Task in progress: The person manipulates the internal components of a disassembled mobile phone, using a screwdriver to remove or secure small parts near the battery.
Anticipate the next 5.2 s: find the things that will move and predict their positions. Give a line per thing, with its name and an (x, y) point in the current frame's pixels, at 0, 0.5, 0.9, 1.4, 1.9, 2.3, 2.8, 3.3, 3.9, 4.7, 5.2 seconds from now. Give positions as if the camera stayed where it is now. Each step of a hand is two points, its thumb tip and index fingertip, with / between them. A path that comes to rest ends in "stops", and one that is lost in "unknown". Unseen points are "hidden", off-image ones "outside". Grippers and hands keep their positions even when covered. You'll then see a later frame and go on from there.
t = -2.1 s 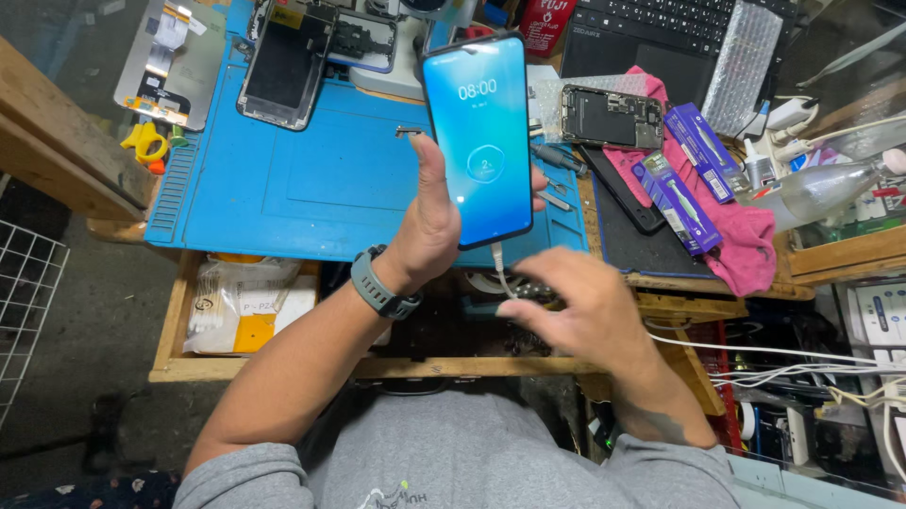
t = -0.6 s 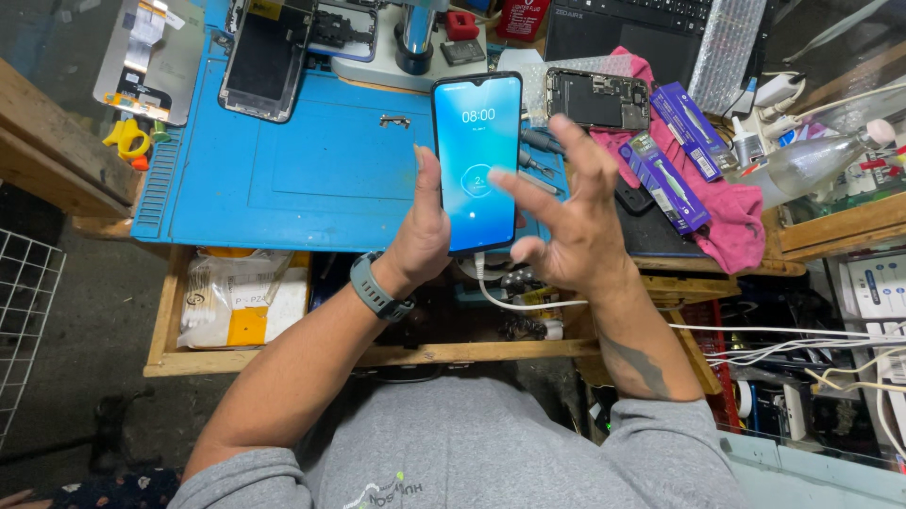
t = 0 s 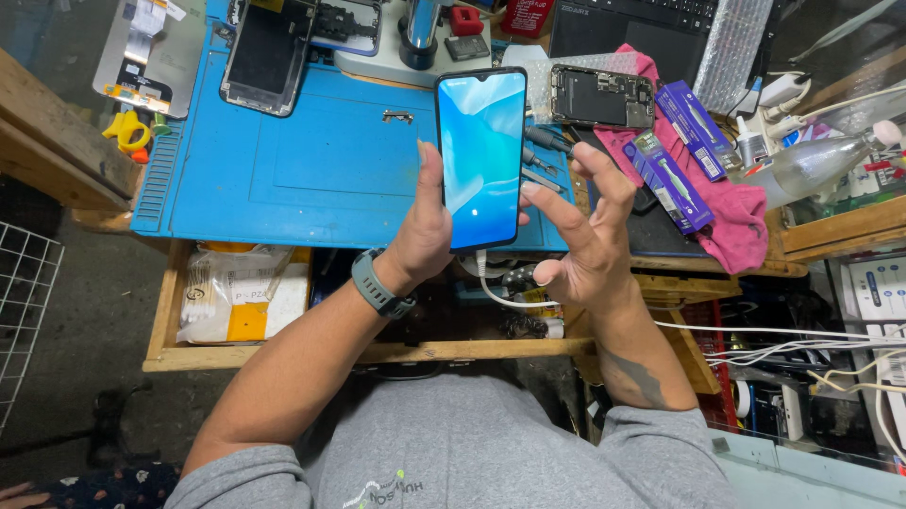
right hand: (539, 274)/(526, 190) (510, 285)/(506, 205) (525, 257)/(527, 178) (547, 471)/(541, 464) (581, 277)/(622, 236) (476, 253)/(513, 174) (460, 285)/(473, 213) (506, 247)/(541, 165) (452, 288)/(457, 207) (498, 261)/(525, 169) (482, 277)/(500, 189)

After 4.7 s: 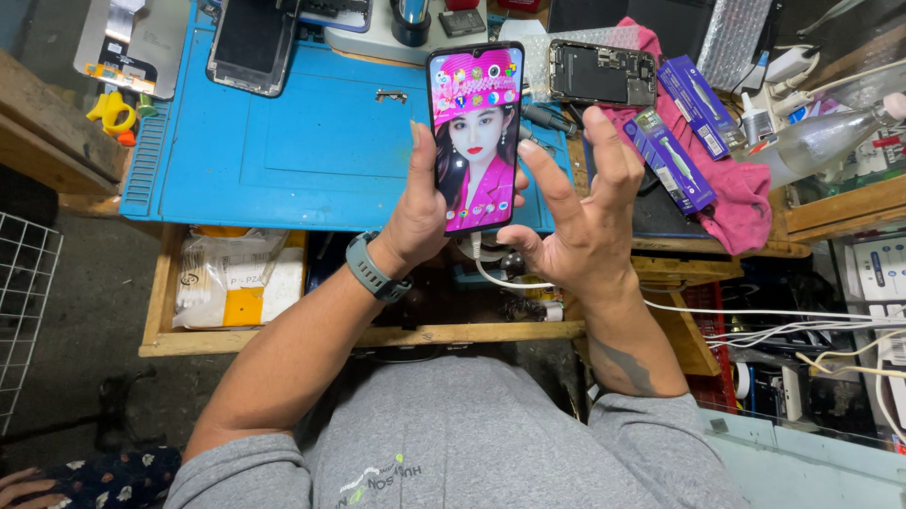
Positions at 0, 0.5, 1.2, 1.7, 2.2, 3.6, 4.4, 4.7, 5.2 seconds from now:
right hand: (497, 239)/(525, 146) (481, 256)/(499, 166) (476, 242)/(497, 142) (470, 243)/(486, 132) (465, 221)/(472, 110) (470, 244)/(480, 154) (496, 239)/(518, 146) (466, 265)/(471, 178) (485, 241)/(502, 147)

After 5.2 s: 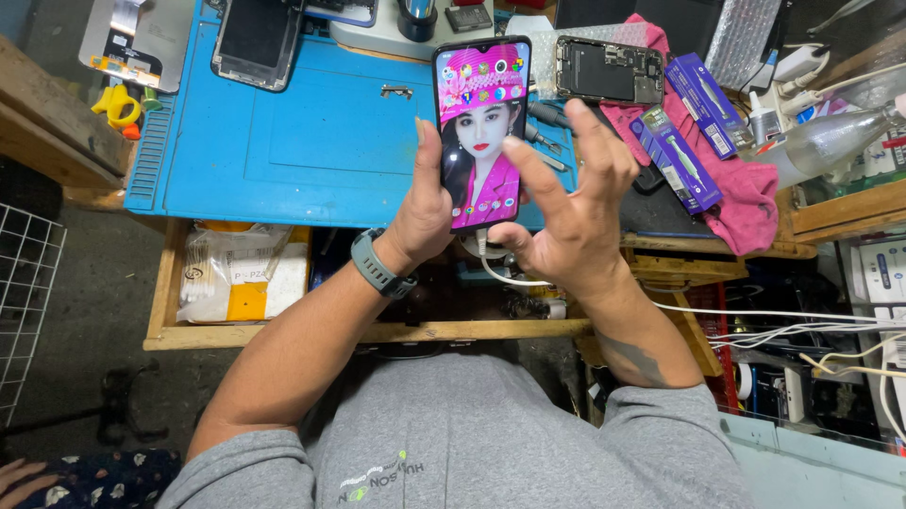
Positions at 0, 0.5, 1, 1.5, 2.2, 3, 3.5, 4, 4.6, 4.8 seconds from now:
right hand: (489, 238)/(507, 142) (495, 226)/(524, 126) (494, 214)/(517, 119) (492, 214)/(515, 120) (487, 259)/(484, 186) (498, 274)/(482, 192) (493, 236)/(465, 130) (490, 219)/(467, 111) (487, 200)/(474, 94) (483, 208)/(472, 105)

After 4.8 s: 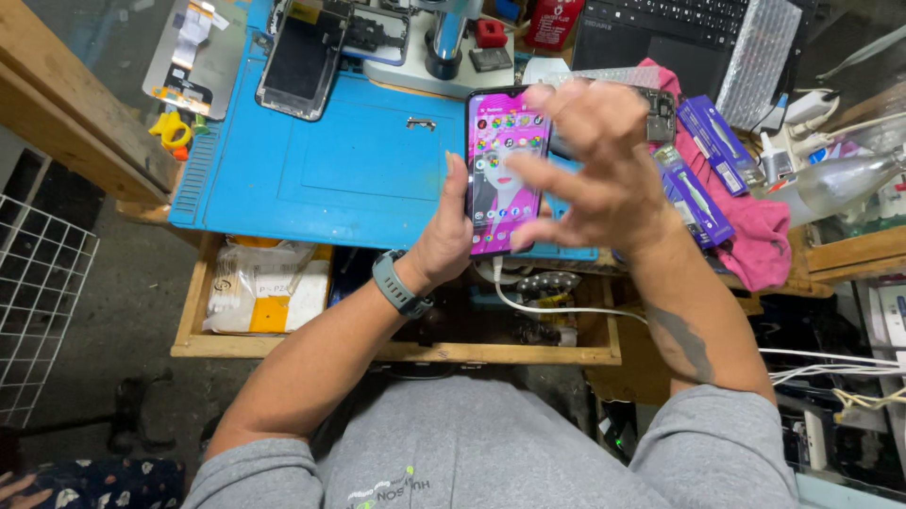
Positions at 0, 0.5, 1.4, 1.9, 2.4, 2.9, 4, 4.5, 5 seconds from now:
smartphone with exposed battery: (504, 171) (510, 169) (477, 144) (504, 153) (482, 162) (424, 179) (419, 196) (418, 187) (415, 184)
white charging cable: (546, 310) (546, 310) (521, 261) (727, 343) (631, 288) (766, 341) (497, 207) (492, 198) (563, 202)
left hand: (448, 154)/(524, 149) (449, 157)/(524, 152) (423, 152)/(525, 150) (528, 189)/(565, 170) (466, 177)/(455, 141) (404, 179)/(412, 171) (391, 226)/(404, 193) (480, 244)/(485, 209) (472, 239)/(475, 207)
right hand: (509, 234)/(502, 138) (510, 266)/(504, 186) (502, 278)/(520, 256) (537, 232)/(527, 237) (545, 195)/(551, 177) (505, 201)/(493, 184) (518, 215)/(497, 201) (520, 210)/(496, 196) (500, 154)/(498, 132)

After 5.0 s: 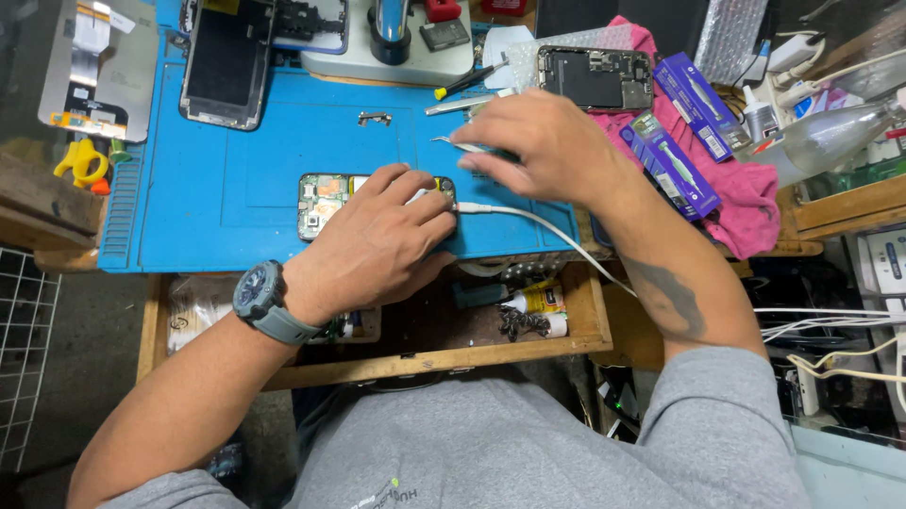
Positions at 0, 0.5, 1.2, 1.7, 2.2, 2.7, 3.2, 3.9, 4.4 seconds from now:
smartphone with exposed battery: (377, 206) (406, 197) (382, 205) (384, 206) (388, 206) (390, 205) (390, 204) (382, 201) (382, 201)
black phone display panel: (229, 59) (229, 59) (229, 59) (229, 59) (229, 59) (229, 59) (229, 59) (234, 19) (237, 50)
left hand: (445, 262)/(444, 228) (525, 258)/(496, 170) (385, 221)/(366, 150) (408, 249)/(414, 170) (417, 244)/(430, 168) (419, 245)/(433, 167) (416, 242)/(428, 163) (269, 77)/(258, 58) (239, 62)/(197, 20)
right hand: (466, 164)/(462, 141) (489, 137)/(497, 110) (476, 153)/(450, 151) (476, 169)/(446, 173) (459, 161)/(459, 156) (457, 184)/(460, 176) (459, 174)/(463, 175) (499, 50)/(510, 58) (507, 47)/(514, 57)

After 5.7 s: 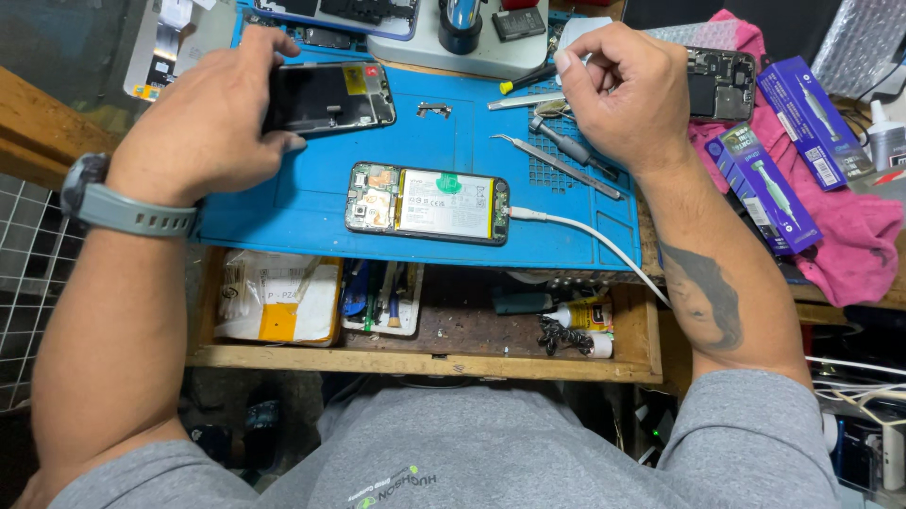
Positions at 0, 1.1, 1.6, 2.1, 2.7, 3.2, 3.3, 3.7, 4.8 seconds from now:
black phone display panel: (314, 99) (293, 77) stops
small black plastic phone part: hidden hidden hidden hidden hidden (499, 93) (497, 95) (494, 112) (496, 122)
right hand: (570, 57)/(577, 64) (563, 54)/(571, 64) (564, 55)/(571, 65) (565, 57)/(572, 63) (523, 114)/(526, 106) (484, 156)/(510, 96) (482, 155)/(505, 97) (485, 160)/(512, 105) (491, 170)/(512, 114)

